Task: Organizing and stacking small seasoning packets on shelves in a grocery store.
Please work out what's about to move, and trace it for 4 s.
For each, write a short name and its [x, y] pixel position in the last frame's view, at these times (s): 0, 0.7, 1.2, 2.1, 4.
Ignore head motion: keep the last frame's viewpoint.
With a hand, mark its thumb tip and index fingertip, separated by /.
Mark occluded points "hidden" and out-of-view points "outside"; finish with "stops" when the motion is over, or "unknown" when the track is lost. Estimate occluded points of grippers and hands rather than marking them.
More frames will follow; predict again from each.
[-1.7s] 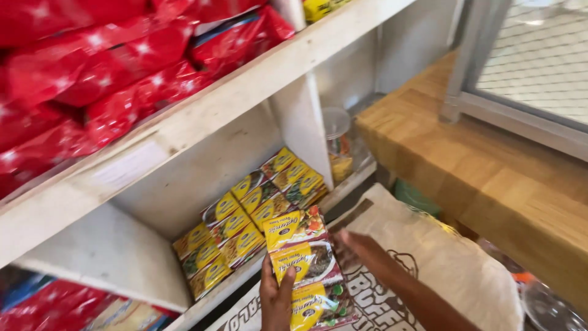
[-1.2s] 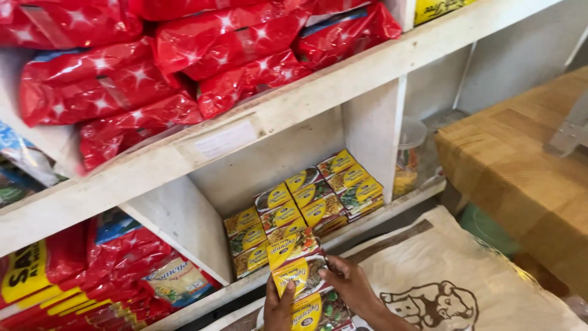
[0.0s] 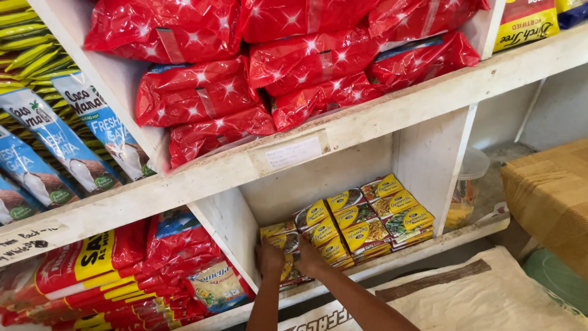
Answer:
yellow oyster sauce sachet strip: hidden hidden hidden outside [422, 248]
left hand: [276, 248]/[262, 233] [306, 267]/[299, 246] [298, 264]/[292, 246] [285, 281]/[281, 267] [315, 287]/[364, 308]
right hand: [296, 262]/[300, 232] [303, 237]/[297, 226] [309, 253]/[313, 230] [305, 273]/[305, 256] [465, 137]/[434, 139]

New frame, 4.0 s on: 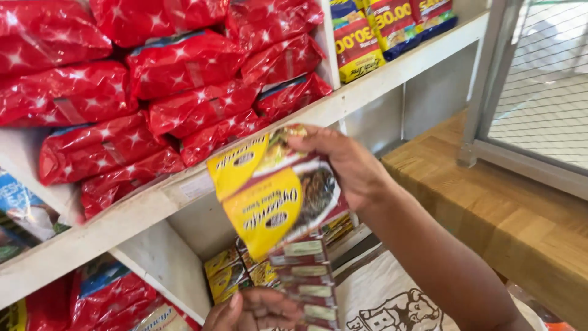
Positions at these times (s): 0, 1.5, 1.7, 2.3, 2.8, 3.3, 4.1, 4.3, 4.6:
yellow oyster sauce sachet strip: [289, 221] [346, 305] [347, 299] [351, 253] [348, 226] [349, 210] outside outside [384, 327]
left hand: [234, 285]/[279, 289] [323, 297]/[325, 293] [328, 285]/[329, 284] [341, 251]/[330, 225] [334, 207]/[329, 195] [301, 259]/[319, 277] [331, 285]/[361, 286] [327, 291]/[358, 288] [318, 286]/[354, 284]
right hand: [292, 139]/[280, 143] [369, 301]/[366, 299] [367, 289]/[374, 262] [357, 211]/[352, 210] [356, 200]/[347, 193] [356, 162]/[349, 157] unknown

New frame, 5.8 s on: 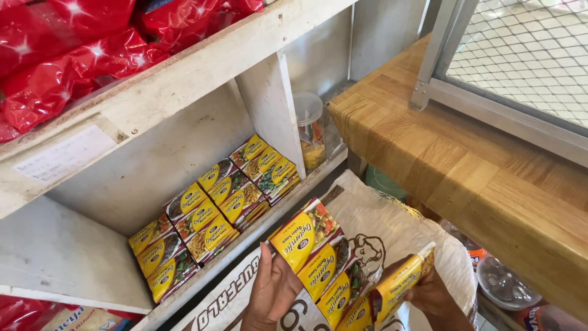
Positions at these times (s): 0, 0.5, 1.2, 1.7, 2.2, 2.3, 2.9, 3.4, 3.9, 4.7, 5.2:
yellow oyster sauce sachet strip: [338, 280] [337, 271] [332, 270] [331, 301] [320, 292] [321, 291] [292, 318] [292, 302] [278, 285] [256, 298] [240, 275]
left hand: [260, 245]/[304, 234] [314, 273]/[320, 255] [318, 272]/[327, 256] [315, 309]/[321, 287] [314, 287]/[311, 266] [314, 287]/[310, 266] [289, 302]/[277, 301] [292, 304]/[268, 260] [272, 282]/[265, 264] [251, 297]/[233, 278] [255, 321]/[246, 299]
right hand: [407, 293]/[393, 273] [349, 270]/[348, 256] [386, 247]/[387, 212] [348, 330]/[333, 276] [338, 298]/[334, 275] [336, 298]/[332, 275] [307, 303]/[306, 293] [281, 242]/[282, 235] [313, 201]/[309, 189] [269, 274]/[264, 271] [254, 253]/[252, 246]

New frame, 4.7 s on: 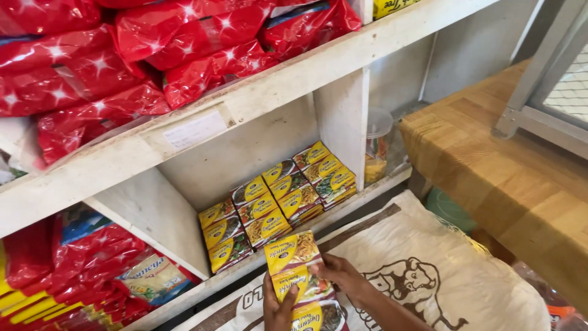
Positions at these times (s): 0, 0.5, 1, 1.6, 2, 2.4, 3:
yellow oyster sauce sachet strip: [303, 283] [291, 260] [251, 256] [219, 232] [220, 238] [225, 233] [226, 234]
left hand: [294, 284]/[279, 264] [292, 308]/[286, 287] [256, 296]/[256, 287] [221, 267]/[220, 268] [222, 270]/[221, 272] [226, 267]/[222, 268] [226, 270]/[225, 270]
right hand: [314, 267]/[308, 264] [303, 244]/[302, 237] [259, 236]/[259, 234] [231, 218]/[235, 203] [233, 225]/[235, 215] [250, 209]/[240, 188] [245, 217]/[248, 197]

